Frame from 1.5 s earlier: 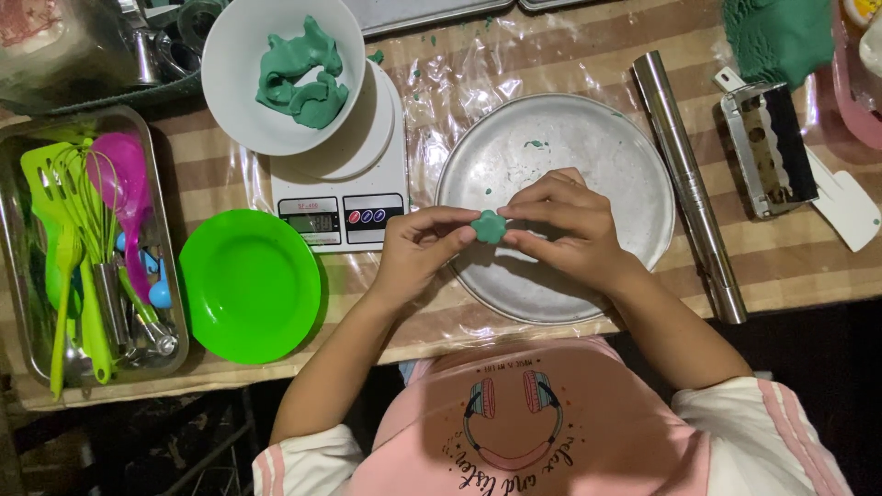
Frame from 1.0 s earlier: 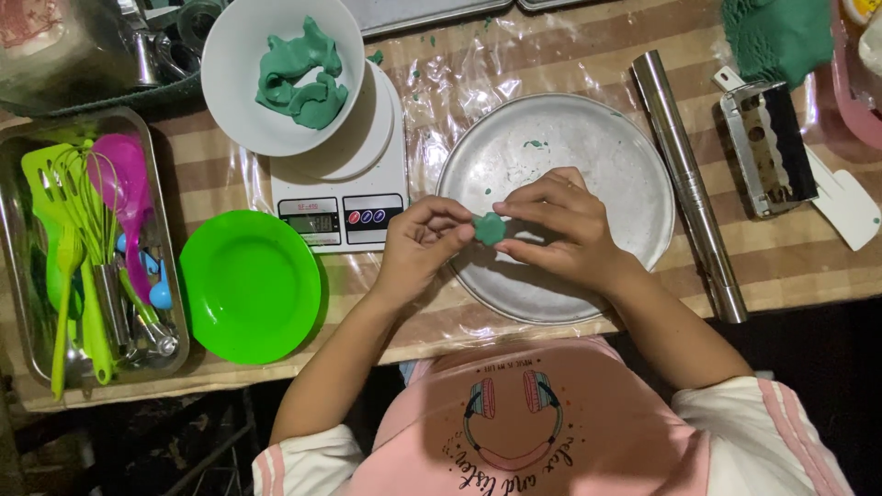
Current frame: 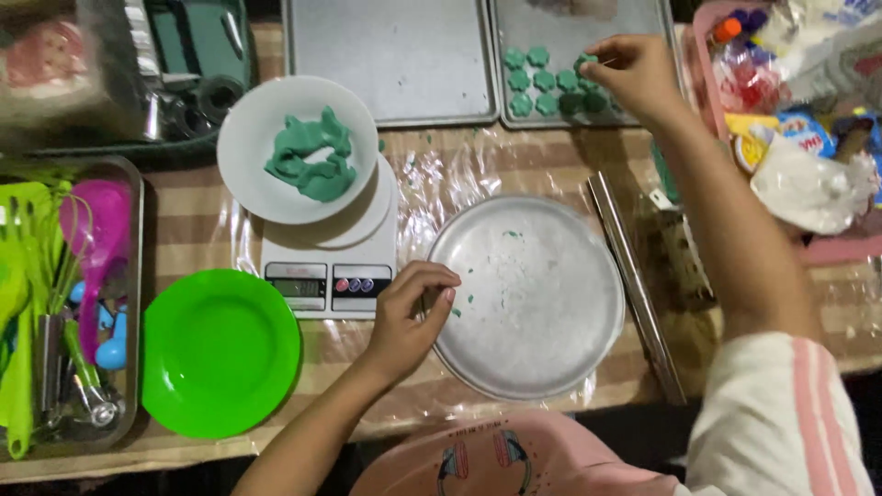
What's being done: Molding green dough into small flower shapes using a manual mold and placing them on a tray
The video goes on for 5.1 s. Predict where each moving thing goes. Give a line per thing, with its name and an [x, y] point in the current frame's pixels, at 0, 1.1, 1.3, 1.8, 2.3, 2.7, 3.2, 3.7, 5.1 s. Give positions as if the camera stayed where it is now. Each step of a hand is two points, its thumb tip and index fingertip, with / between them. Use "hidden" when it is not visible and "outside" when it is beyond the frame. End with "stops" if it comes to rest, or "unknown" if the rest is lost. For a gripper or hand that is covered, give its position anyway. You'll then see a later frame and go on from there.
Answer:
small green dough flower: [586, 63] [585, 56] [583, 55] [570, 60] [544, 69] [544, 69] hidden hidden hidden
white plastic spatula: [748, 302] [748, 302] [748, 302] [748, 302] [748, 302] [748, 302] [748, 302] [748, 302] [808, 215]
metal and black grater-like tool: [685, 252] [685, 252] [685, 252] [685, 252] [685, 252] [685, 252] [685, 252] [693, 243] [667, 274]
left hand: [449, 289]/[457, 285] [442, 282]/[452, 277] [442, 281]/[452, 277] [459, 303]/[466, 294] [469, 319]/[476, 313] [474, 333]/[475, 330] [484, 341]/[460, 339] [489, 335]/[479, 332] [489, 326]/[476, 331]
right hand: [580, 71]/[584, 60] [579, 57]/[581, 47] [577, 59]/[580, 55] [538, 55]/[530, 46] [328, 149]/[319, 135] [494, 216]/[504, 205] [643, 301]/[651, 292] [675, 273]/[690, 261] [873, 187]/[875, 174]

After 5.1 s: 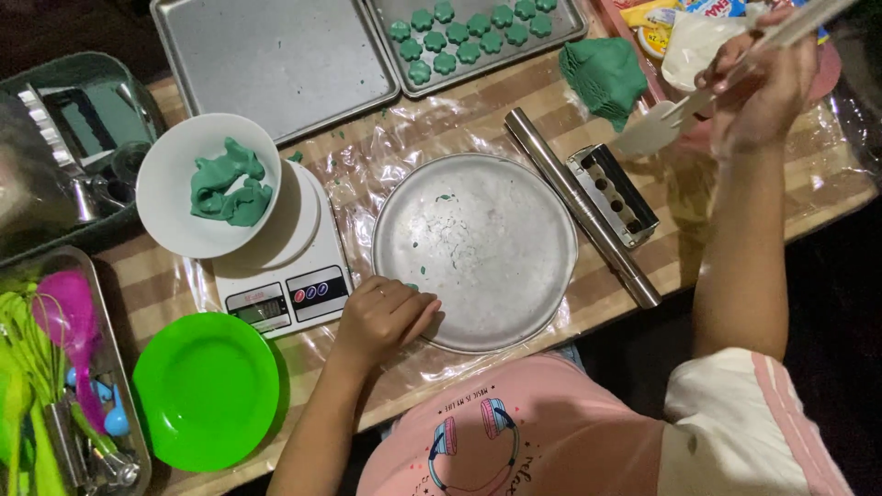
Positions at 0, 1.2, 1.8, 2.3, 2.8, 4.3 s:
white plastic spatula: [717, 87] hidden [637, 75] [638, 74] [638, 73] [620, 72]

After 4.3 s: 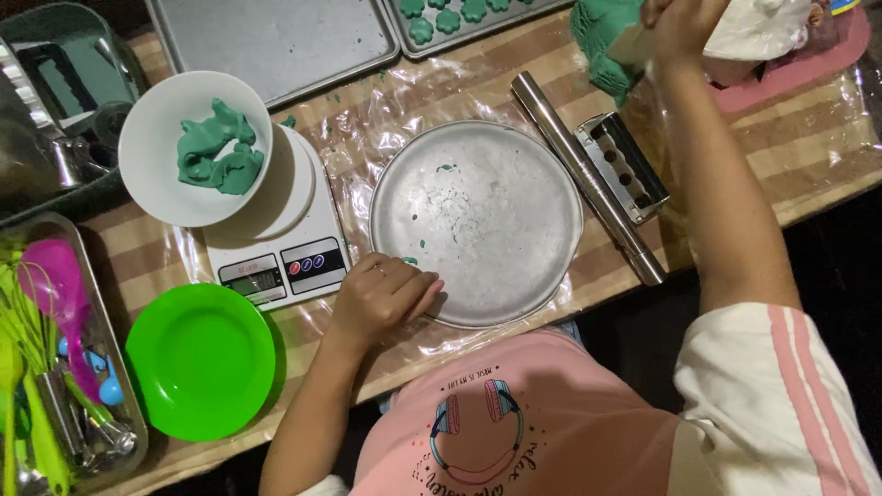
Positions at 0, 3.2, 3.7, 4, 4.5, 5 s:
white plastic spatula: [637, 41] hidden hidden hidden [631, 34] [675, 82]

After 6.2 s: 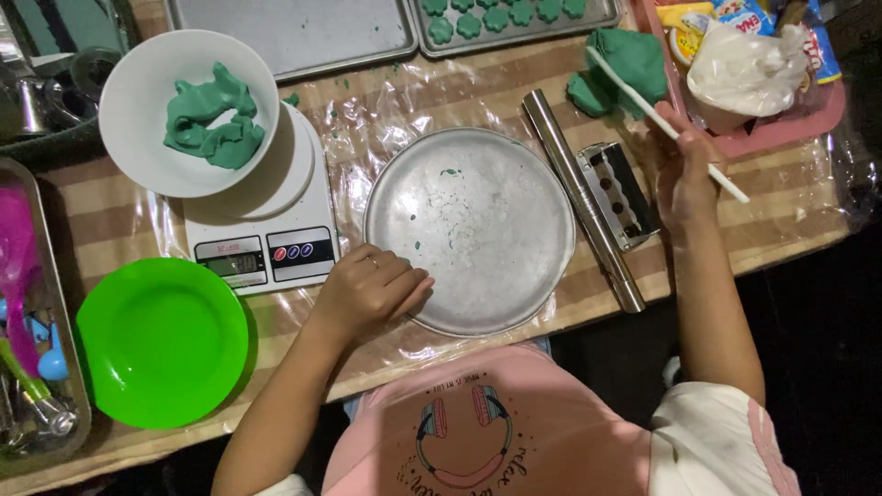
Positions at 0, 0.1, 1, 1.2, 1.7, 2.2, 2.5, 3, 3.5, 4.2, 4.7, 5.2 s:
white plastic spatula: [664, 124] [676, 123] [720, 170] [722, 184] [682, 192] stops
green dough scraps clump: [212, 118] [212, 118] [212, 118] [212, 118] [212, 118] [212, 118] [212, 118] [212, 118] [212, 118] [199, 140] [196, 137] [217, 141]
small green dough chunk: [588, 94] [588, 94] [588, 94] [588, 94] [588, 94] [580, 89] [518, 64] [363, 90] [199, 118] hidden hidden hidden
left hand: [430, 276]/[416, 283] [430, 277]/[415, 286] [430, 277]/[413, 286] [430, 277]/[413, 287] [434, 283]/[417, 293] [425, 280]/[408, 291] [425, 287]/[396, 296] [431, 283]/[403, 292] [430, 283]/[399, 295] [426, 283]/[395, 295] [426, 289]/[402, 295] [348, 249]/[388, 219]
right hand: [682, 131]/[663, 118] [705, 128]/[677, 116] [760, 158]/[756, 168] [772, 163]/[776, 173] [716, 128]/[771, 119] [581, 121]/[575, 59] [519, 97]/[519, 33] unknown

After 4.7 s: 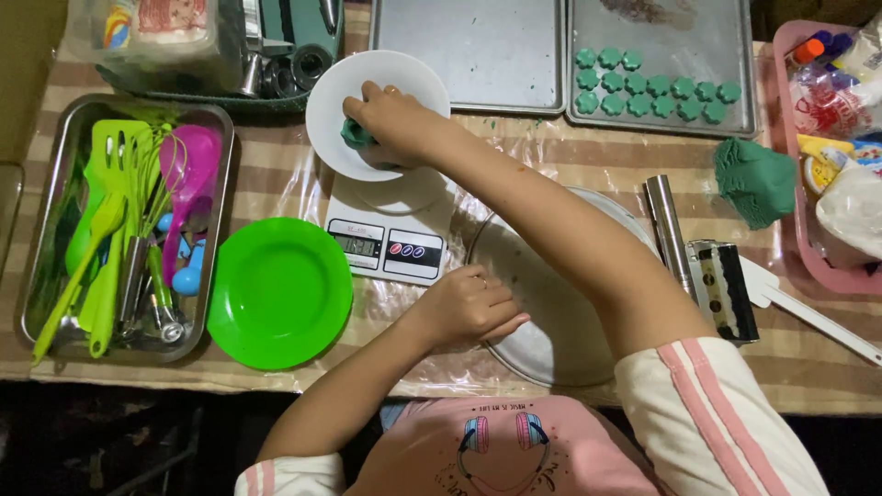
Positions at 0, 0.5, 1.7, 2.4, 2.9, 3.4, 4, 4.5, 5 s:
green dough scraps clump: [361, 130] [415, 137] [574, 230] [601, 229] [478, 251] [458, 240] stops
left hand: [528, 314]/[501, 313] [474, 256]/[509, 242] [592, 256]/[587, 172] [535, 250]/[540, 207] [493, 223]/[486, 242] [461, 205]/[460, 232] [466, 206]/[464, 233] stops
right hand: [368, 152]/[357, 118] [407, 145]/[384, 92] [585, 210]/[557, 190] [624, 215]/[605, 195] [593, 236]/[598, 194] [498, 301]/[543, 224] [508, 288]/[495, 277] [540, 312]/[534, 300] [776, 159]/[785, 153]

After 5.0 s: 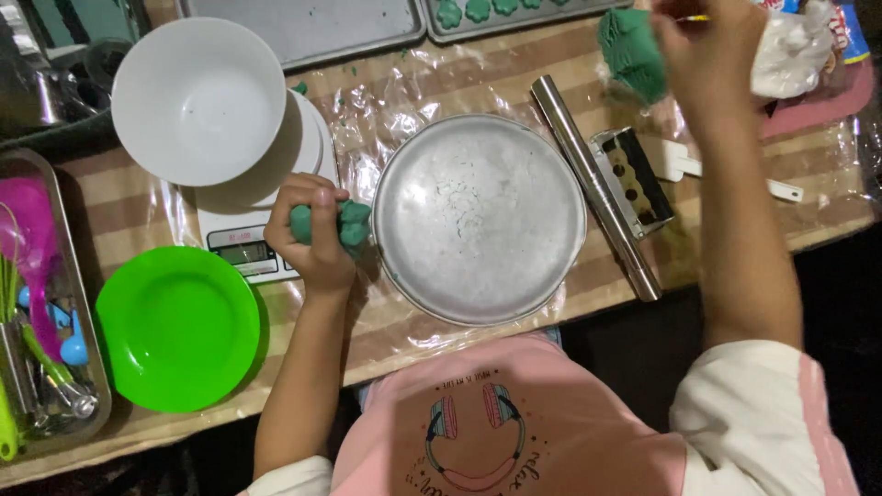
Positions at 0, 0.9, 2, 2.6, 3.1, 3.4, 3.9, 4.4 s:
white plastic spatula: [696, 167] [696, 167] [605, 280] [579, 244] [558, 251] [559, 256] [595, 239] [593, 250]
right hand: [652, 23]/[657, 14] [679, 104]/[677, 82] [636, 305]/[605, 275] [573, 257]/[531, 234] [554, 260]/[515, 241] [546, 287]/[556, 259] [564, 250]/[564, 241] [595, 259]/[568, 247]

